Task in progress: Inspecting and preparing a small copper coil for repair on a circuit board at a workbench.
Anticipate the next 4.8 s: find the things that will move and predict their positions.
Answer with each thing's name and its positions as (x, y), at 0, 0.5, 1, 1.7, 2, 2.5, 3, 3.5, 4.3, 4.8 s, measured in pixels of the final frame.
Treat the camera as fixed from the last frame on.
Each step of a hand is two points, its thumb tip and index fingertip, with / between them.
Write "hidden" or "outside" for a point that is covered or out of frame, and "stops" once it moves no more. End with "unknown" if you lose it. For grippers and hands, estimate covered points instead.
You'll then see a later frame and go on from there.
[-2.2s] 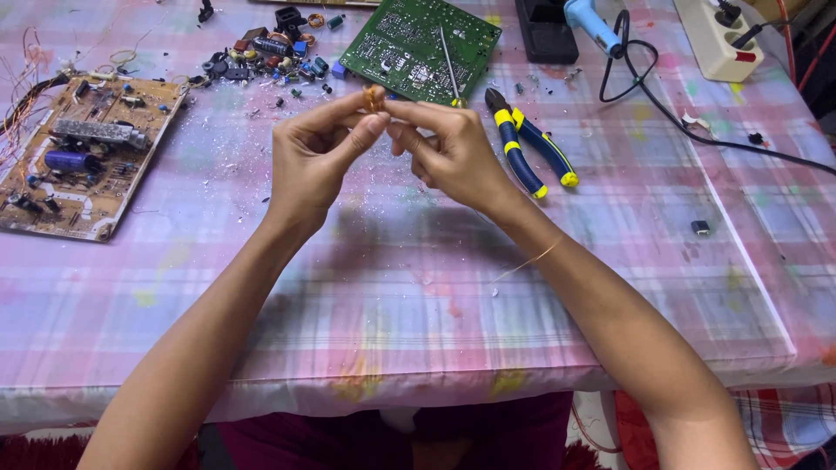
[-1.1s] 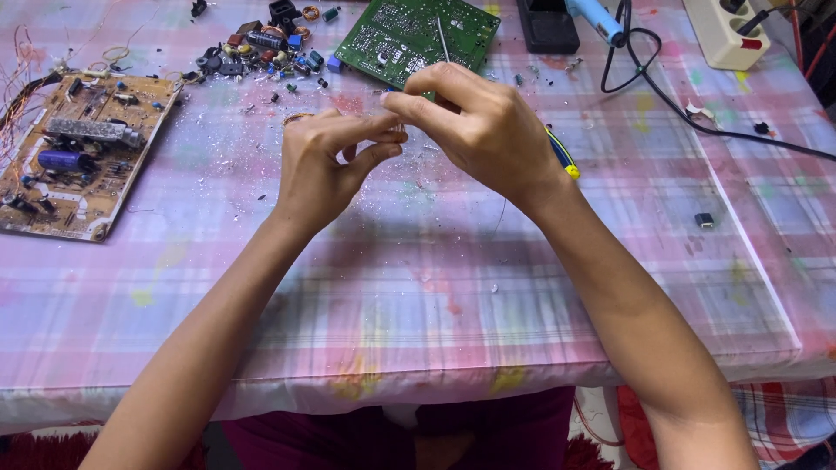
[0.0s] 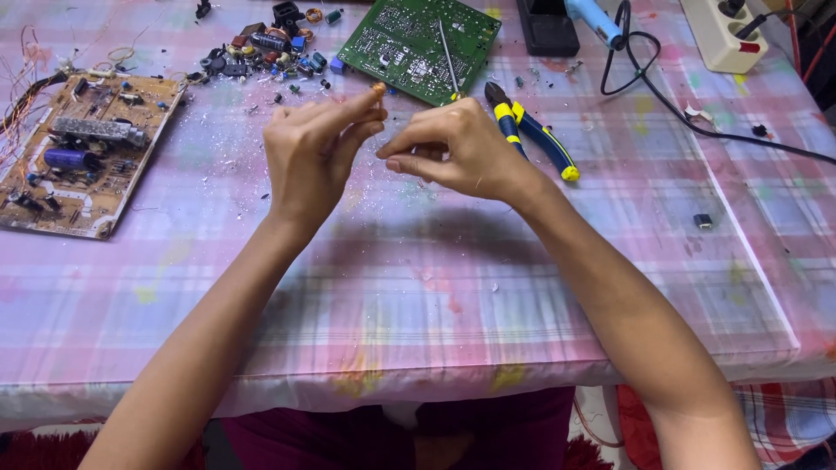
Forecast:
small copper wire coil: (379, 93) (397, 103) (413, 130) (393, 107) (387, 110) (396, 120) (394, 141) (392, 117) (394, 128) (393, 139)
left hand: (381, 116)/(383, 91) (382, 123)/(402, 100) (406, 158)/(417, 136) (385, 124)/(388, 102) (381, 121)/(384, 101) (406, 133)/(393, 124) (392, 139)/(394, 138) (397, 126)/(393, 125) (405, 150)/(393, 143) (399, 143)/(395, 156)
right hand: (386, 166)/(384, 160) (402, 127)/(402, 129) (409, 107)/(409, 105) (410, 91)/(401, 92) (397, 112)/(398, 94) (401, 104)/(409, 107) (397, 125)/(394, 132) (401, 104)/(398, 108) (393, 116)/(384, 105) (389, 123)/(380, 127)

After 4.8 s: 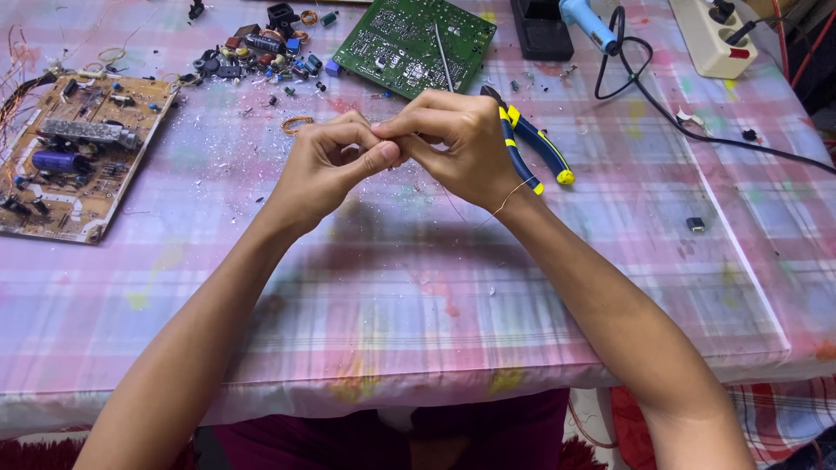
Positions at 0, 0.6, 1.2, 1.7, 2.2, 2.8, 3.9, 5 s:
small copper wire coil: (392, 144) (400, 137) (401, 131) (401, 136) (402, 132) (370, 94) (392, 119) (386, 119)
left hand: (398, 148)/(393, 161) (390, 139)/(396, 132) (403, 150)/(408, 131) (400, 151)/(405, 150) (396, 147)/(414, 129) (379, 117)/(377, 90) (392, 137)/(399, 125) (378, 132)/(388, 124)
right hand: (387, 128)/(378, 132) (405, 115)/(399, 119) (407, 109)/(401, 114) (401, 134)/(406, 122) (417, 126)/(418, 124) (375, 155)/(368, 144) (432, 96)/(427, 53) (389, 125)/(387, 111)

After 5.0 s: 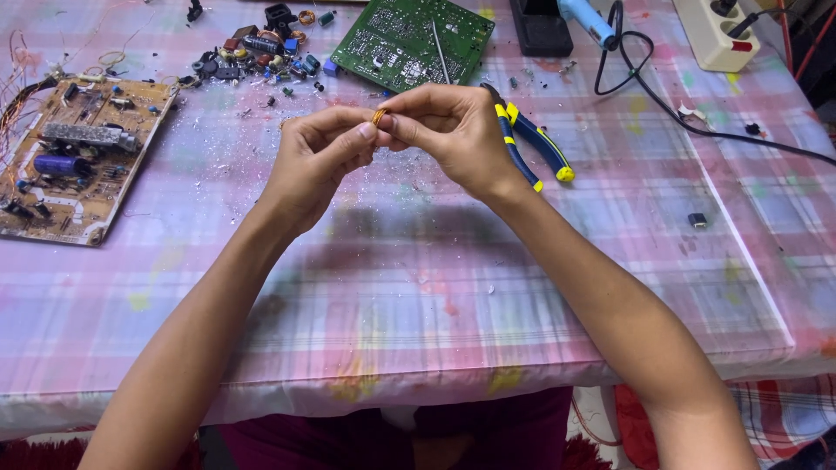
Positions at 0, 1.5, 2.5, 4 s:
small copper wire coil: (380, 119) (381, 128) (381, 98) (411, 94)
left hand: (372, 131)/(383, 124) (388, 130)/(384, 121) (375, 87)/(381, 102) (311, 100)/(307, 101)
right hand: (382, 125)/(381, 111) (392, 124)/(385, 126) (387, 98)/(390, 83) (419, 87)/(416, 81)

